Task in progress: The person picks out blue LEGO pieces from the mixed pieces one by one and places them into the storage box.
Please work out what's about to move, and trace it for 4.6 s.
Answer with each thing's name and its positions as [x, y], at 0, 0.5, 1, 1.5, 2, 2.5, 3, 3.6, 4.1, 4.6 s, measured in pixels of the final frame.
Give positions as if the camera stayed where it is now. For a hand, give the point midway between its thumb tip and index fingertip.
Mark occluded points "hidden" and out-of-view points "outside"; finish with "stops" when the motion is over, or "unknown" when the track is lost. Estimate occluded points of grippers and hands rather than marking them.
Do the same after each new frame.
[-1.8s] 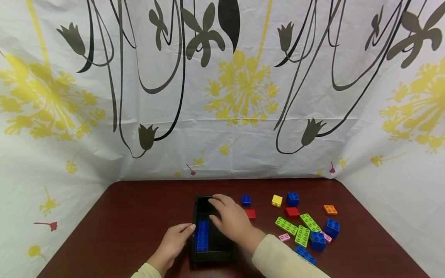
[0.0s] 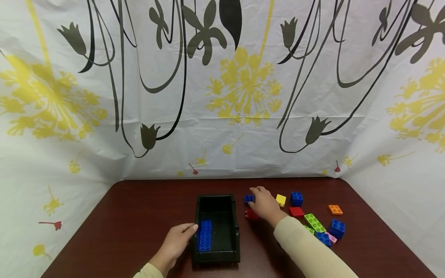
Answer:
small blue square LEGO brick: [249, 200] [249, 200] [249, 200] [248, 200] [250, 199] [252, 195] [249, 190] [238, 189] [229, 194] [219, 199]
right hand: [253, 197] [253, 198] [252, 200] [251, 201] [253, 200] [255, 194] [251, 190] [241, 190] [233, 194] [223, 200]

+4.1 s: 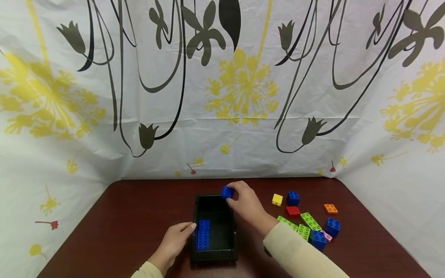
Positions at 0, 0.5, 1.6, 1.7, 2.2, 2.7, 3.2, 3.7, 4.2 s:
small blue square LEGO brick: [227, 193] [218, 198] [204, 208] [203, 209] [202, 212] [201, 215] stops
right hand: [231, 193] [222, 199] [208, 208] [208, 209] [208, 210] [207, 211] [208, 214] [207, 216] [205, 210]

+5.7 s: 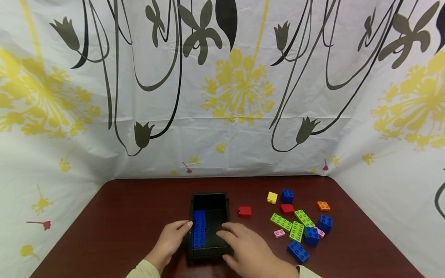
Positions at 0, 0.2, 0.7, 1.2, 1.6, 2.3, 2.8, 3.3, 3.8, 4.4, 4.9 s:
long blue LEGO brick: [298, 252] [298, 252] [298, 252] [298, 252] [298, 252] [297, 249] [297, 249] [296, 250] [290, 246] [269, 239] [252, 233]
right hand: [223, 246] [230, 253] [248, 252] [272, 246] [288, 245] [299, 253] [299, 253] [298, 253] [289, 248] [269, 241] [252, 235]

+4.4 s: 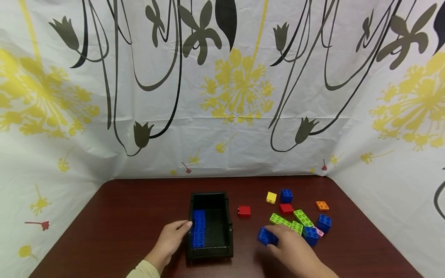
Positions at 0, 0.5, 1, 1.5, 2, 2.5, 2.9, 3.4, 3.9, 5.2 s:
long blue LEGO brick: [269, 238] [252, 233] [233, 232] [221, 231] [213, 233] [211, 236] [210, 238] [209, 240] stops
right hand: [269, 240] [252, 235] [234, 235] [222, 233] [215, 235] [214, 236] [214, 237] [214, 239] [215, 241] [214, 244]

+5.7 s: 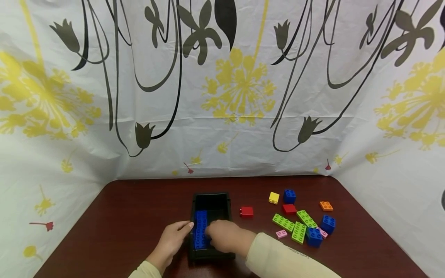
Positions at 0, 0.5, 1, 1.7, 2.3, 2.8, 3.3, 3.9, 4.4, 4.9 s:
right hand: [213, 243] [208, 237] [220, 233] [251, 224] [275, 217] [293, 222] [302, 230] [305, 232] [307, 236] [310, 237]

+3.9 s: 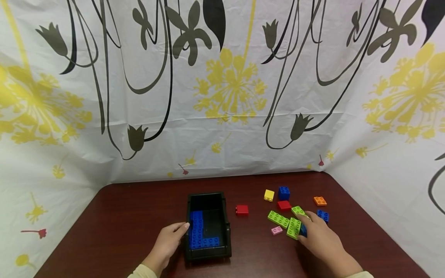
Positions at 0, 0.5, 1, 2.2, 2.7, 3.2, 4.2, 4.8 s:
tall blue square LEGO brick: [304, 230] [303, 231] [304, 230] [303, 229] [303, 229] [295, 228] [265, 223] [245, 222]
right hand: [300, 228] [302, 231] [305, 232] [305, 231] [305, 231] [296, 228] [268, 223] [249, 223]

